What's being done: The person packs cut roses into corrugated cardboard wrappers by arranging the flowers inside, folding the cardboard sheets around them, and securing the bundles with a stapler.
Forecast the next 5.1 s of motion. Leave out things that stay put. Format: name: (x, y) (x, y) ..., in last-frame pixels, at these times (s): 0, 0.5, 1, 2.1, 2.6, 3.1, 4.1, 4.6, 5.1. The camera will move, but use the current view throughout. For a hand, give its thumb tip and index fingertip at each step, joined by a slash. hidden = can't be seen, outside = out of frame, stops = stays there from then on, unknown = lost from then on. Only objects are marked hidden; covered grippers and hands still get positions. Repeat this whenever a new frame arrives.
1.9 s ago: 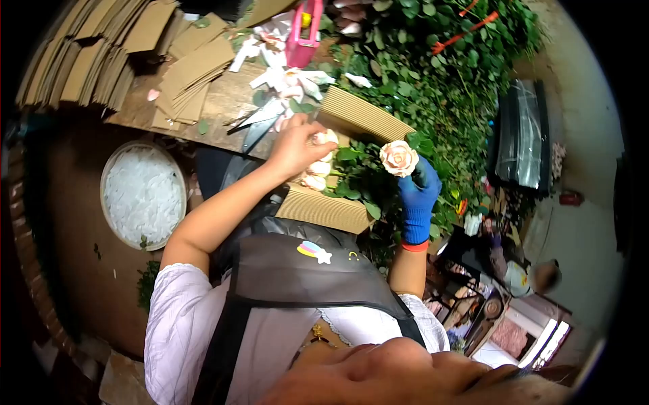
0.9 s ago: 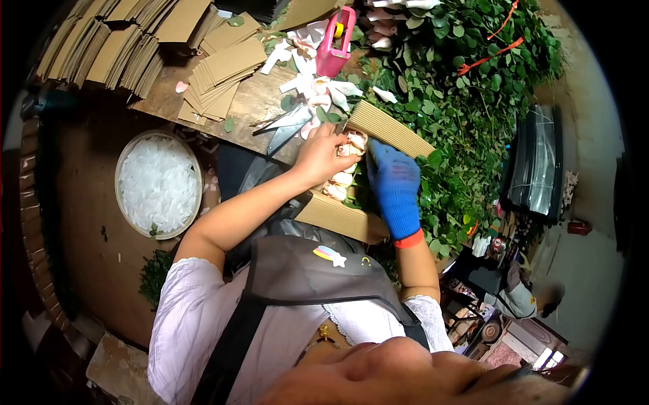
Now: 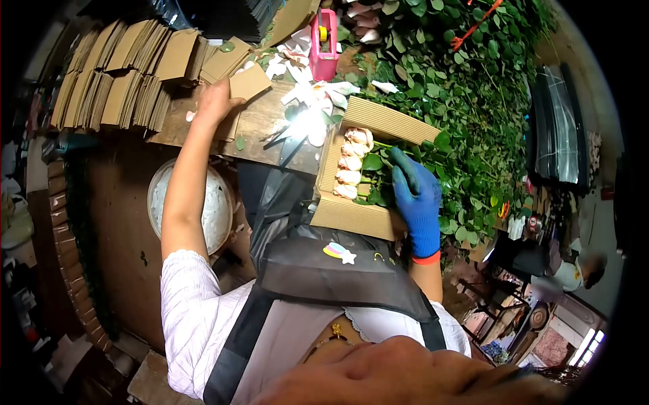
small flat cardboard divider: (246, 84) (247, 70) (375, 168) (367, 173) (372, 151) (364, 141) hidden hidden hidden
black and silver plier stapler: (297, 132) (297, 132) (297, 132) (297, 132) (297, 132) (297, 132) (297, 132) (295, 133) (311, 155)
left hand: (242, 101)/(228, 78) (248, 90)/(220, 68) (318, 158)/(310, 149) (355, 193)/(368, 146) (364, 161)/(370, 142) (350, 193)/(368, 176) (333, 164)/(325, 169) (299, 150)/(287, 132) (294, 179)/(301, 151)
right hand: (397, 171)/(397, 154) (388, 180)/(387, 160) (389, 169)/(384, 176) (405, 244)/(398, 240) (387, 202)/(403, 169) (390, 160)/(399, 157) (381, 176)/(368, 157) (379, 188)/(369, 161) (380, 187)/(370, 160)

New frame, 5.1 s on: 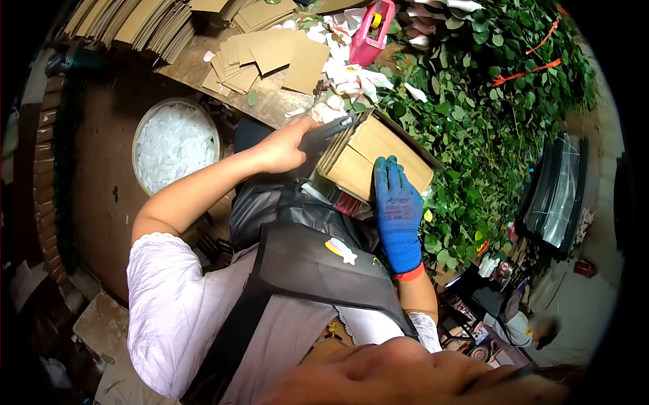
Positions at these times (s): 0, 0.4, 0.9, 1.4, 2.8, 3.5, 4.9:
corrugated cardboard wrapper with roses: (375, 159) (377, 159) (375, 157) (375, 159) (390, 175) stops
black and silver plier stapler: (327, 134) (330, 146) (301, 163) (306, 160) (316, 131) (435, 220) (349, 167)
left hand: (301, 152)/(318, 126) (308, 162)/(312, 142) (284, 152)/(291, 142) (298, 143)/(301, 139) (336, 176)/(319, 116) (386, 204)/(425, 169) (352, 200)/(359, 149)
right hand: (386, 188)/(385, 159) (386, 188)/(385, 159) (389, 187)/(385, 159) (389, 188)/(385, 159) (328, 219)/(361, 162) (427, 238)/(419, 212) (418, 225)/(426, 219)

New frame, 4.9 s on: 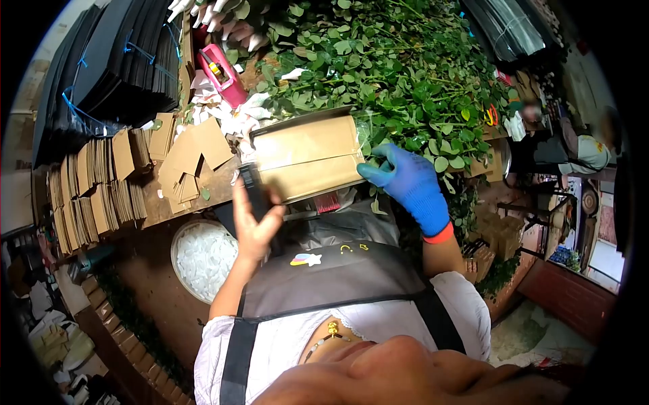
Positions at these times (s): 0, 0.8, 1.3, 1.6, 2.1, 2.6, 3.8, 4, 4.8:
black and silver plier stapler: (255, 192) (235, 173) stops
strip of clear tape: hidden hidden hidden (233, 98) (286, 160) (288, 154) (285, 155) (285, 155) hidden
left hand: (280, 210)/(255, 173) (216, 119)/(209, 112) (230, 91)/(231, 100) (236, 99)/(233, 105) (281, 167)/(267, 182) (287, 158)/(274, 173) (243, 132)/(252, 132) (229, 93)/(236, 103) (369, 113)/(369, 110)
right hand: (369, 171)/(377, 157) (389, 144)/(384, 127) (357, 178)/(348, 159) (364, 179)/(355, 158) (353, 179)/(343, 161) (301, 164)/(293, 145) (238, 117)/(241, 127) (248, 130)/(259, 136) (397, 174)/(378, 173)

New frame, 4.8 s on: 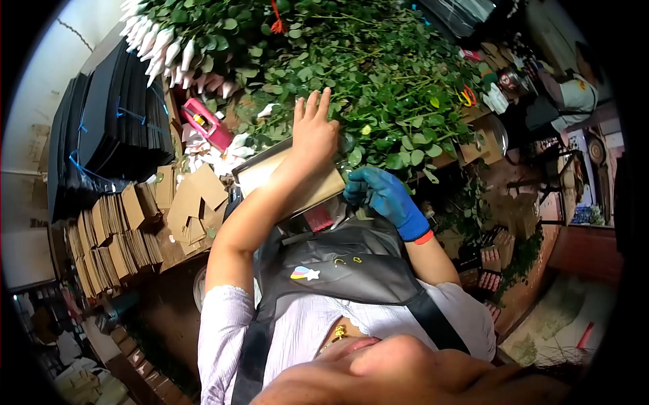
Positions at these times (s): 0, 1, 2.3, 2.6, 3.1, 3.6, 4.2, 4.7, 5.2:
corrugated cardboard wrapper with roses: (289, 182) (288, 180) (502, 222) (504, 213) (378, 154) (216, 320) (321, 380) (343, 354) hidden
left hand: (333, 128)/(333, 125) (224, 210)/(218, 200) (407, 242)/(457, 191) (424, 226)/(463, 184) (333, 234)/(285, 126) (224, 356)/(213, 334) (326, 391)/(328, 389) (342, 350)/(344, 351) (211, 275)/(206, 270)
right hand: (367, 177)/(351, 181) (294, 225)/(279, 207) (523, 237)/(508, 201) (526, 243)/(515, 210) (480, 154)/(478, 111) (216, 362)/(152, 327) (220, 269)/(198, 264) (226, 264)/(203, 262) (288, 230)/(276, 208)

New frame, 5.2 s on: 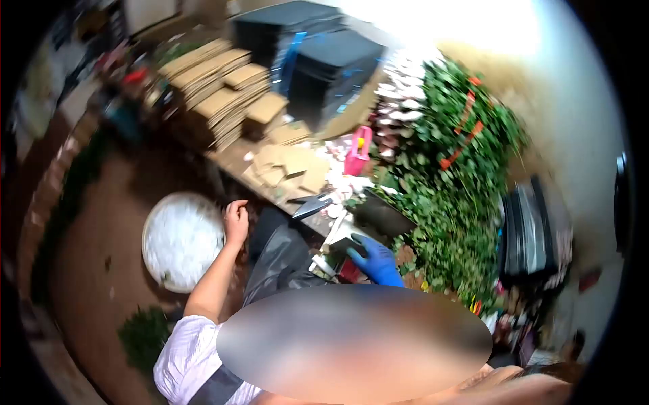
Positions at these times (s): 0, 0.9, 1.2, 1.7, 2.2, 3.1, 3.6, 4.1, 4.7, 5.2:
large corrugated cardboard sheet: hidden (424, 324) (411, 330) (460, 313) (465, 279) (377, 250) (375, 237) (377, 233) (369, 246) (374, 241)
left hand: (242, 208)/(244, 202) (393, 263)/(390, 256) (401, 271)/(407, 262) (435, 304)/(452, 307) (455, 269)/(466, 265) (339, 238)/(328, 254) (350, 255)/(367, 230) stops
right hand: (349, 254)/(356, 237) (410, 324)/(417, 317) (389, 349)/(391, 352) (451, 333)/(452, 319) (484, 283)/(490, 257) (406, 217)/(411, 216) (397, 213)/(399, 200) (374, 235)/(375, 210) (409, 263)/(414, 258) (334, 204)/(335, 185)

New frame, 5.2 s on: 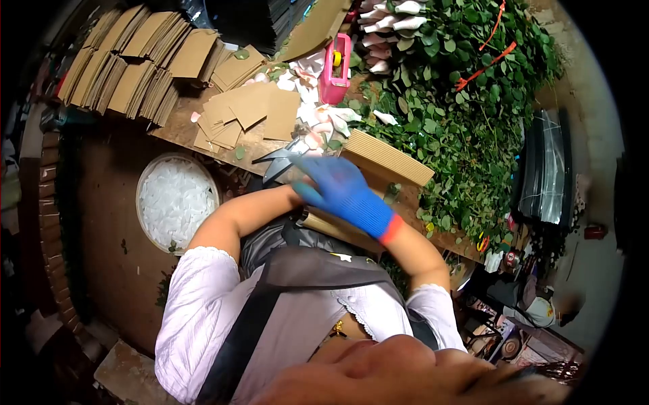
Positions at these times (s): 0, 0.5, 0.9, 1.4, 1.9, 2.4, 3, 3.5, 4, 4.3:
small flat cardboard divider: (282, 114) (282, 114) (282, 113) (318, 186) (342, 195) (343, 184) stops
red knotted plastic string: (486, 67) (486, 67) (486, 67) (486, 67) (486, 67) (486, 67) (505, 37) (507, 29) (590, 134) (480, 295)
red knotted plastic string: (494, 26) (494, 26) (494, 26) (494, 26) (494, 26) (494, 26) (494, 26) (513, 8) (581, 88) (479, 287)
left hand: (341, 201)/(356, 174) (347, 196)/(360, 171) (341, 188)/(356, 173) (343, 200)/(352, 178) (333, 191)/(336, 185) (335, 211)/(353, 197) stops
right hand: (300, 188)/(297, 158) (291, 103)/(300, 81) (279, 118)/(305, 90) (328, 195)/(331, 180) (351, 186)/(353, 198) (493, 92)/(493, 81) (515, 38)/(509, 40) (523, 27)/(513, 22) (610, 226)/(613, 216) (468, 313)/(465, 315)

